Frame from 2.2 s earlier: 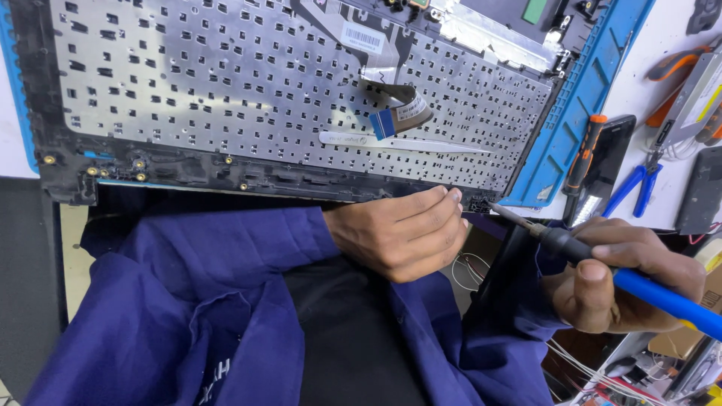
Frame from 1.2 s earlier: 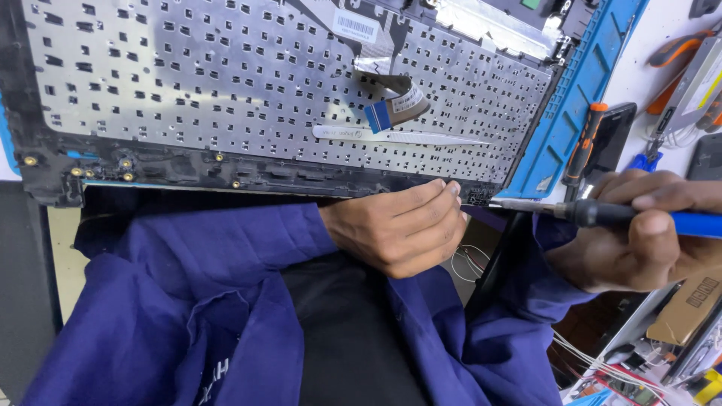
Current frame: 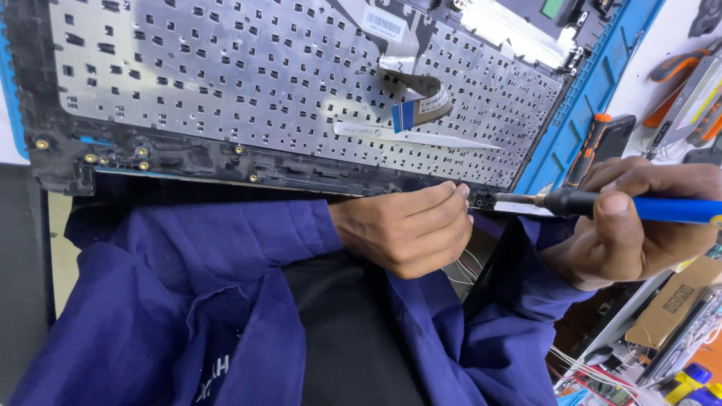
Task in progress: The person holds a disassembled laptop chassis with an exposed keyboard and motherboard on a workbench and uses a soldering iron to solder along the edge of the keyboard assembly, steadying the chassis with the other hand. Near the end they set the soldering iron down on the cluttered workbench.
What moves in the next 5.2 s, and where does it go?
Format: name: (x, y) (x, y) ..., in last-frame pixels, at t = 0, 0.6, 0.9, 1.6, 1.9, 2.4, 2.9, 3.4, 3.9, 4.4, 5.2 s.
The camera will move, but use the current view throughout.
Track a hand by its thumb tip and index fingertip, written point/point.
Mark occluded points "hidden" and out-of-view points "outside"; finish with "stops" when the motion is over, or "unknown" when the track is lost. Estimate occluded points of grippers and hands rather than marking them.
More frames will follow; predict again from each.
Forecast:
blue soldering iron: (623, 208) (627, 207) (628, 204) (634, 205) (654, 207) (672, 215) (674, 238) (647, 240) (654, 258) (613, 221) (614, 227)
left hand: (461, 237)/(470, 222) (465, 239)/(471, 221) (464, 237)/(470, 219) (465, 237)/(469, 221) (462, 238)/(469, 221) (554, 283)/(599, 239) (633, 254)/(694, 243) (650, 249)/(708, 227) (672, 260)/outside (600, 211)/(656, 187) (575, 199)/(672, 180)
right hand: (613, 189)/(628, 192) (621, 189)/(637, 192) (621, 190)/(633, 193) (631, 191)/(637, 197) (661, 192)/(660, 206) (683, 213)/(654, 201) (681, 243)/(645, 198) (622, 240)/(643, 223) (590, 240)/(627, 223) (624, 234)/(622, 203) (623, 237)/(610, 207)

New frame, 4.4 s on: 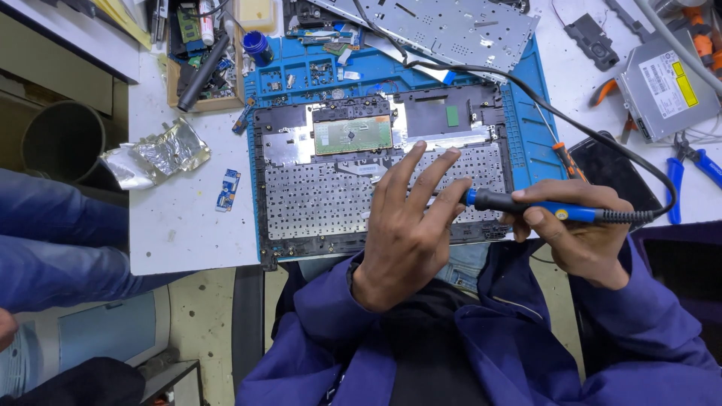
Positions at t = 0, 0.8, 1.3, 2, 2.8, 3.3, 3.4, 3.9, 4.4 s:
blue soldering iron: (521, 205) (525, 208) (528, 210) (573, 190) (593, 192) (598, 193) (598, 194) (605, 176) (599, 192)
left hand: (460, 199)/(465, 177) (454, 200)/(470, 171) (440, 208)/(473, 180) (491, 242)/(479, 215) (467, 242)/(468, 240) (482, 232)/(476, 235) (482, 232)/(476, 236) (477, 234)/(477, 237) (476, 237)/(475, 240)
right hand: (531, 209)/(522, 193) (529, 211)/(519, 199) (527, 212)/(518, 201) (577, 199)/(582, 181) (584, 187)/(591, 180) (587, 188)/(598, 183) (587, 189)/(600, 184) (597, 171)/(606, 169) (603, 188)/(600, 189)

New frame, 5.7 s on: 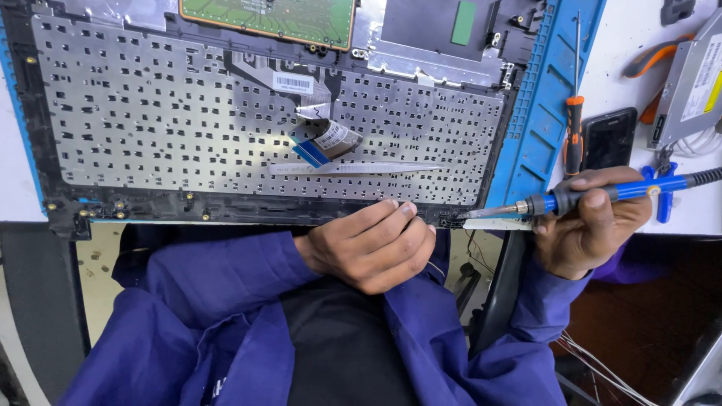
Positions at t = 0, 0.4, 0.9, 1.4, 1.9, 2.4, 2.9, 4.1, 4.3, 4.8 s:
blue soldering iron: (589, 196) (593, 200) (591, 200) (591, 200) (591, 199) (588, 199) (588, 200) (608, 203) (604, 213) (606, 202)
right hand: (593, 189)/(578, 189) (597, 193)/(588, 192) (599, 195)/(592, 193) (597, 194)/(591, 191) (597, 191)/(591, 191) (596, 191)/(593, 190) (596, 193)/(589, 190) (628, 205)/(606, 192) (605, 222)/(604, 203) (613, 204)/(598, 196)

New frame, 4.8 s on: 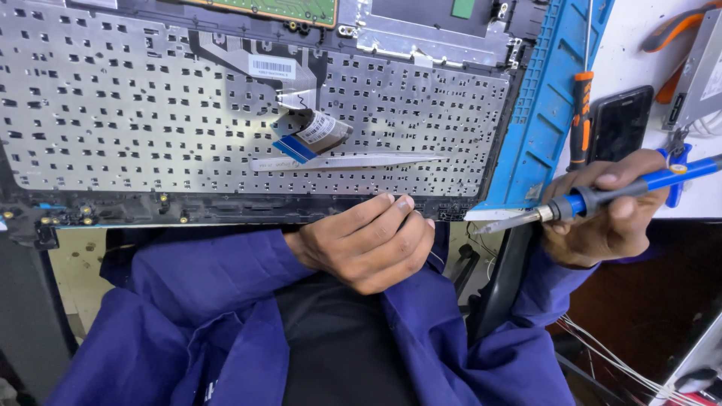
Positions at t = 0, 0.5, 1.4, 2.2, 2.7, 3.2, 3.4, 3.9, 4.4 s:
right hand: (626, 195)/(609, 185) (619, 191)/(606, 190) (615, 185)/(599, 184) (617, 180)/(605, 183) (617, 180)/(604, 183) (615, 185)/(598, 184) (613, 177)/(607, 184) (618, 185)/(602, 182) (621, 184)/(603, 181)

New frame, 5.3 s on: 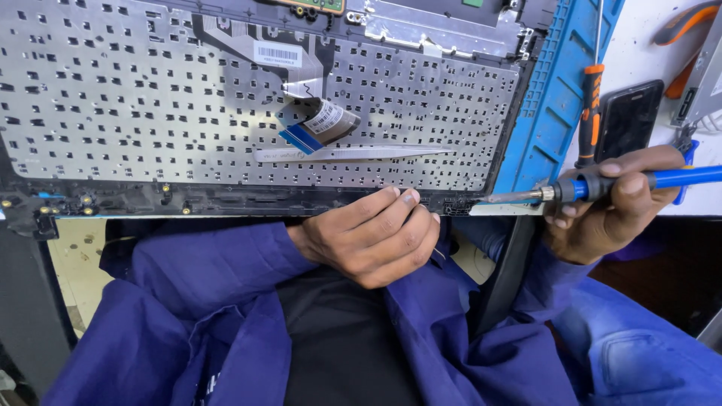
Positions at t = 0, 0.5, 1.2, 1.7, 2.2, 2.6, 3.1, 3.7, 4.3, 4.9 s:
right hand: (632, 171)/(617, 174) (633, 183)/(615, 179) (626, 186)/(617, 179) (604, 198)/(607, 181) (606, 202)/(608, 183) (645, 197)/(624, 179) (624, 178)/(611, 180) (621, 176)/(614, 178) (619, 186)/(611, 183) (623, 178)/(614, 176)

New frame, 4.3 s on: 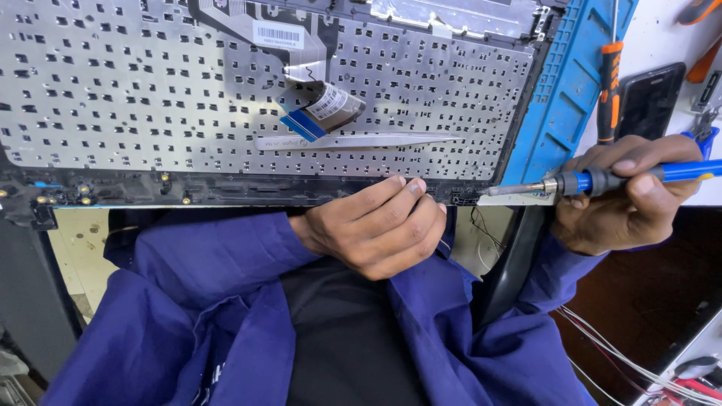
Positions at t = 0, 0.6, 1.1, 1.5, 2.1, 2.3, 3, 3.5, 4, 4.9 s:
blue soldering iron: (630, 177) (634, 172) (633, 174) (628, 173) (629, 174) (634, 175) (655, 173) (650, 173) (651, 176) (634, 156)
left hand: (437, 224)/(440, 212) (440, 225)/(441, 212) (440, 224)/(442, 213) (439, 223)/(441, 212) (439, 223)/(440, 214) (434, 228)/(439, 215) (426, 234)/(433, 221) (425, 233)/(432, 223) (424, 232)/(431, 222) (458, 225)/(456, 223)
right hand: (634, 176)/(625, 173) (638, 167)/(629, 165) (637, 164)/(628, 165) (635, 167)/(624, 167) (634, 167)/(624, 167) (645, 168)/(635, 170) (707, 169)/(658, 158) (695, 165)/(685, 132) (690, 174)/(656, 160) (647, 149)/(614, 145)

